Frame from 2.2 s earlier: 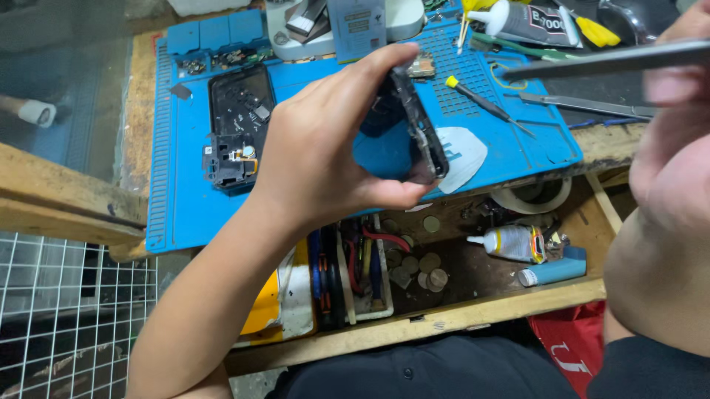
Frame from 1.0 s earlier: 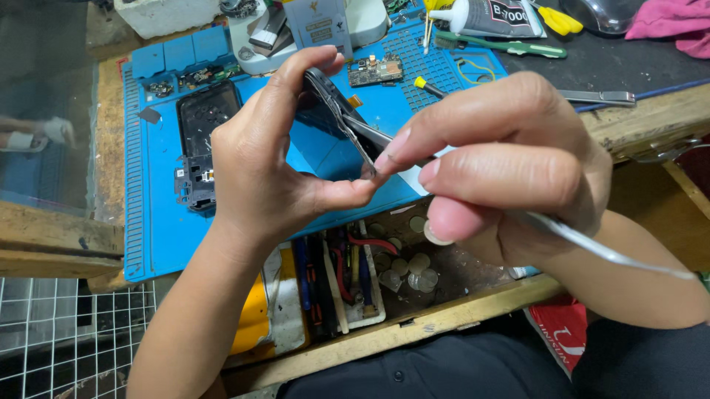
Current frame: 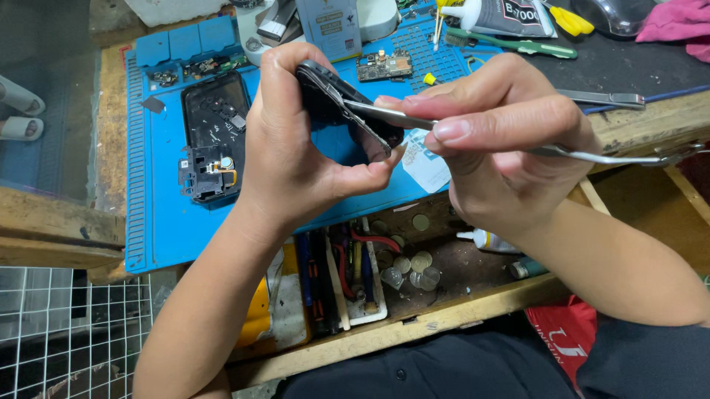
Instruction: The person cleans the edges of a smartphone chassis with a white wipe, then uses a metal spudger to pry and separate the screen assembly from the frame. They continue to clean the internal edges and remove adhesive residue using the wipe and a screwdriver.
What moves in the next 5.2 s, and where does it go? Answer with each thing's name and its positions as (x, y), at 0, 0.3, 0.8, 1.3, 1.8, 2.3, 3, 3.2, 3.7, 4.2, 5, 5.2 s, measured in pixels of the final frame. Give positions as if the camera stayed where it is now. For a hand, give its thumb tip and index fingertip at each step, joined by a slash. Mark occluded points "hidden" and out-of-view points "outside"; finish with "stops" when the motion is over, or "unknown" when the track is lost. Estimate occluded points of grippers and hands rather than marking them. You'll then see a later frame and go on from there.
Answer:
black smartphone chassis frame: (355, 106) (352, 106) (345, 94) (361, 110) (368, 115) (401, 109) (399, 113) (392, 109) (389, 121) (359, 136) (354, 135) (354, 134)
smartphone screen assembly: (333, 116) (333, 114) (327, 108) (342, 121) (346, 130) (363, 117) (355, 118) (350, 116) (353, 120) (343, 133) (330, 120) (329, 119)
curved metal tweezers used as a spudger: (505, 142) (494, 124) (500, 145) (497, 121) (534, 95) (493, 60) (484, 59) (483, 88) (464, 46) (380, 47) (394, 57) (397, 59)
left hand: (394, 145)/(319, 70) (394, 145)/(316, 68) (389, 132)/(306, 62) (395, 143)/(312, 75) (386, 166)/(332, 62) (394, 167)/(370, 47) (385, 168)/(366, 57) (383, 164)/(361, 59) (383, 166)/(367, 59) (363, 172)/(341, 55) (360, 177)/(334, 59) (357, 176)/(331, 62)
right hand: (441, 142)/(455, 123) (443, 133)/(461, 109) (481, 153)/(479, 129) (436, 119)/(472, 102) (454, 90)/(479, 55) (435, 72)/(457, 46) (423, 82)/(441, 60) (414, 99)/(430, 91) (401, 67)/(413, 60) (362, 78)/(372, 66) (377, 80)/(383, 57) (376, 78)/(387, 54)

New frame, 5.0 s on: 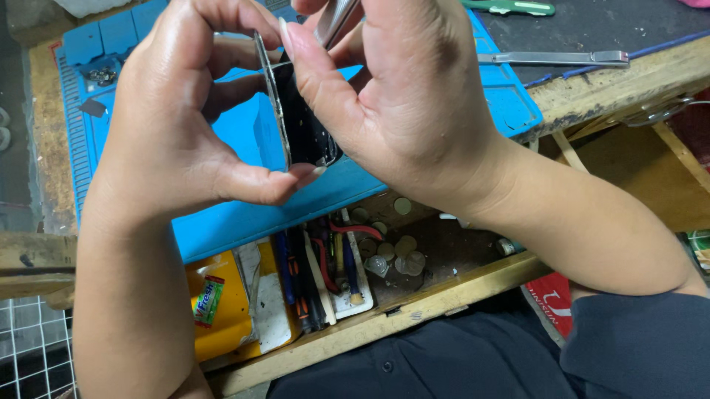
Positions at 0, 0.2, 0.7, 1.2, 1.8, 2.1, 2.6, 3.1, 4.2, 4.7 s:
black smartphone chassis frame: (305, 120) (304, 118) (299, 120) (301, 120) (295, 116) (288, 134) (221, 112) (219, 118) (223, 164) (209, 147)
smartphone screen assembly: (273, 105) (272, 104) (255, 104) (249, 100) (255, 95) (254, 116) (172, 50) (168, 53) (236, 125) (214, 104)
curved metal tweezers used as a spudger: (336, 20) (341, 22) (349, 19) (355, 17) (348, 13) (325, 9) (325, 47) (358, 49) hidden (538, 27)
left hand: (318, 168)/(266, 29) (315, 167)/(264, 32) (299, 172)/(257, 31) (291, 175)/(244, 38) (297, 163)/(258, 26) (265, 164)/(285, 45) (90, 67)/(197, 45) (118, 79)/(204, 62) (152, 175)/(208, 136) (94, 133)/(160, 113)
right hand: (320, 52)/(321, 21) (319, 48)/(325, 16) (322, 50)/(336, 17) (325, 53)/(348, 14) (316, 49)/(337, 20) (325, 69)/(325, 50) (319, 15)/(316, 18) (335, 58)/(358, 39) outside (535, 39)/(533, 14)

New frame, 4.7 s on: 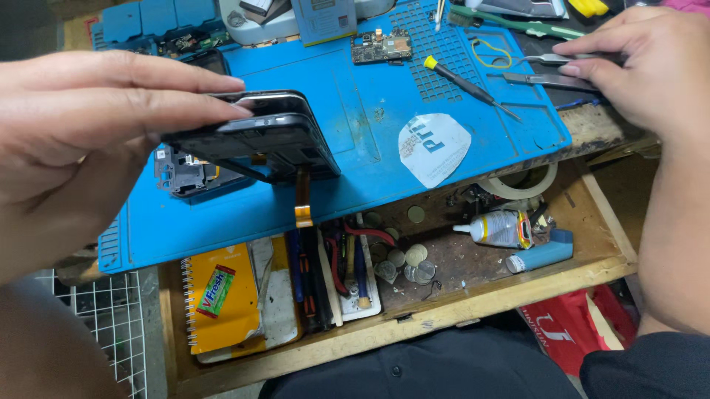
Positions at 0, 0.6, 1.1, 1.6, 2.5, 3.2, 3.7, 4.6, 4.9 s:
black smartphone chassis frame: (261, 144) (287, 132) (290, 159) (307, 111) (332, 103) (330, 114) (327, 121) (355, 72) (369, 68)
smartphone screen assembly: (272, 102) (298, 113) (298, 140) (310, 85) (343, 40) (348, 49) (348, 57) (369, 35) (400, 40)
white wipe-like card with printed letters: (434, 149) (434, 149) (441, 147) (445, 94) (422, 108) (397, 125) (395, 136) (426, 120) (432, 136)
left hand: (154, 119)/(221, 106) (263, 123)/(227, 100) (240, 135)/(229, 116) (259, 85)/(240, 53) (297, 85)/(274, 40) (308, 97)/(286, 41) (321, 102)/(291, 44) (378, 82)/(338, 19) (390, 75)/(361, 23)
right hand: (571, 71)/(572, 47) (486, 145)/(466, 114) (454, 185)/(422, 154) (439, 101)/(443, 78) (393, 117)/(410, 111) (403, 144)/(387, 125) (406, 150)/(388, 132) (398, 141)/(401, 134) (406, 147)/(399, 129)

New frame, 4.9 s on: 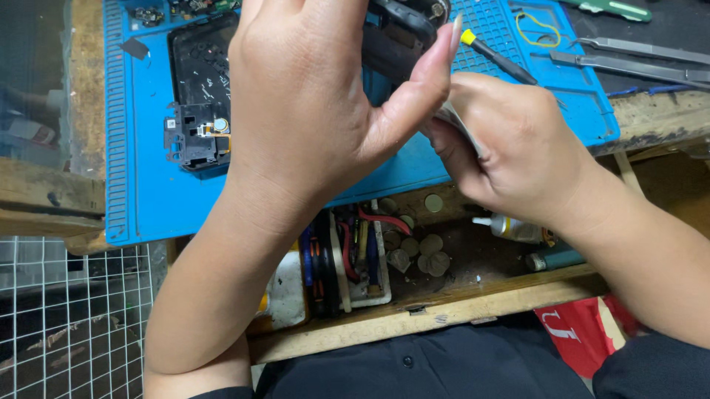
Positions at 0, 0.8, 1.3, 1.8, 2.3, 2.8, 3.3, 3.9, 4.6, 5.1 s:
black smartphone chassis frame: (394, 44) (367, 42) (370, 57) (359, 58) (357, 52) (346, 51) (342, 57) (340, 56) (329, 62) (326, 64)
smartphone screen assembly: (433, 11) hidden hidden hidden hidden hidden (381, 110) (380, 121) (366, 125) (368, 112)
white wipe-like card with printed letters: (460, 125) (447, 129) (444, 127) (429, 142) (420, 142) (418, 151) (462, 150) (430, 122) (399, 151) (390, 165)
left hand: (417, 53)/outside (384, 63)/(372, 1) (389, 75)/(382, 33) (379, 76)/(368, 36) (366, 68)/(354, 24) (349, 71)/(339, 26) (350, 95)/(340, 51) (356, 94)/(350, 50) (361, 99)/(356, 55) (355, 96)/(349, 48)
right hand: (428, 133)/(422, 114) (417, 136)/(416, 126) (427, 139)/(419, 138) (415, 151)/(398, 134) (408, 156)/(421, 150) (409, 166)/(410, 163) (438, 151)/(443, 159) (421, 110)/(413, 101) (404, 161)/(387, 140) (412, 185)/(395, 156)

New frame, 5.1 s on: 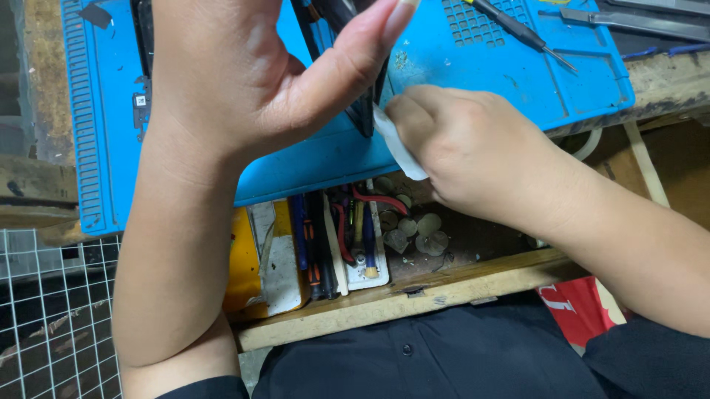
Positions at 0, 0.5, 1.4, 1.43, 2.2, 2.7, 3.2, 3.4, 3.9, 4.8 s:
black smartphone chassis frame: (331, 28) (357, 26) (339, 37) (341, 35) (342, 34) (327, 32) (318, 40) (405, 43) (414, 55) (378, 60)
smartphone screen assembly: (377, 83) (382, 64) (379, 18) (381, 12) (394, 6) (394, 16) (461, 20) (489, 5) (506, 23) (445, 106)
white wipe-like card with printed letters: (397, 144) (435, 171) hidden hidden hidden hidden (606, 2) stops
left hand: (362, 66)/(357, 9) (332, 50)/outside (353, 49)/outside (355, 49)/outside (356, 57)/outside (332, 59)/outside (347, 81)/outside (367, 122)/outside (379, 160)/outside (367, 154)/(349, 31)
right hand: (419, 165)/(402, 134) (441, 187)/(440, 176) (512, 76)/(505, 50) (499, 80)/(484, 59) (431, 85)/(419, 94) (432, 104)/(421, 105) (435, 121)/(405, 118) (437, 115)/(430, 104) (430, 140)/(422, 143) (427, 159)/(408, 154)

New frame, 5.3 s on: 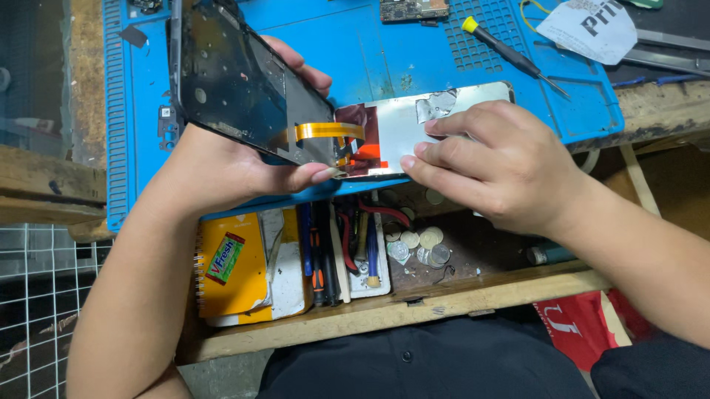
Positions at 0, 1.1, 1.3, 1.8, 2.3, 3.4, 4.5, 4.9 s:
black smartphone chassis frame: (250, 89) (262, 214) (245, 212) (248, 212) (300, 199) (276, 233) (321, 242) (282, 237)
smartphone screen assembly: (422, 131) (407, 146) (404, 145) (406, 143) (407, 141) (411, 145) (409, 143) (406, 142)
left hand: (326, 183)/(299, 74) (346, 211)/(316, 125) (347, 209)/(296, 125) (350, 203)/(294, 129) (349, 207)/(325, 107) (356, 200)/(324, 130) (350, 203)/(341, 132) (364, 200)/(318, 133)
right hand: (438, 172)/(410, 161) (344, 136)/(361, 106) (347, 132)/(367, 109) (351, 130)/(372, 112) (358, 132)/(366, 108) (362, 142)/(360, 117) (357, 140)/(358, 115) (355, 138)/(361, 117)

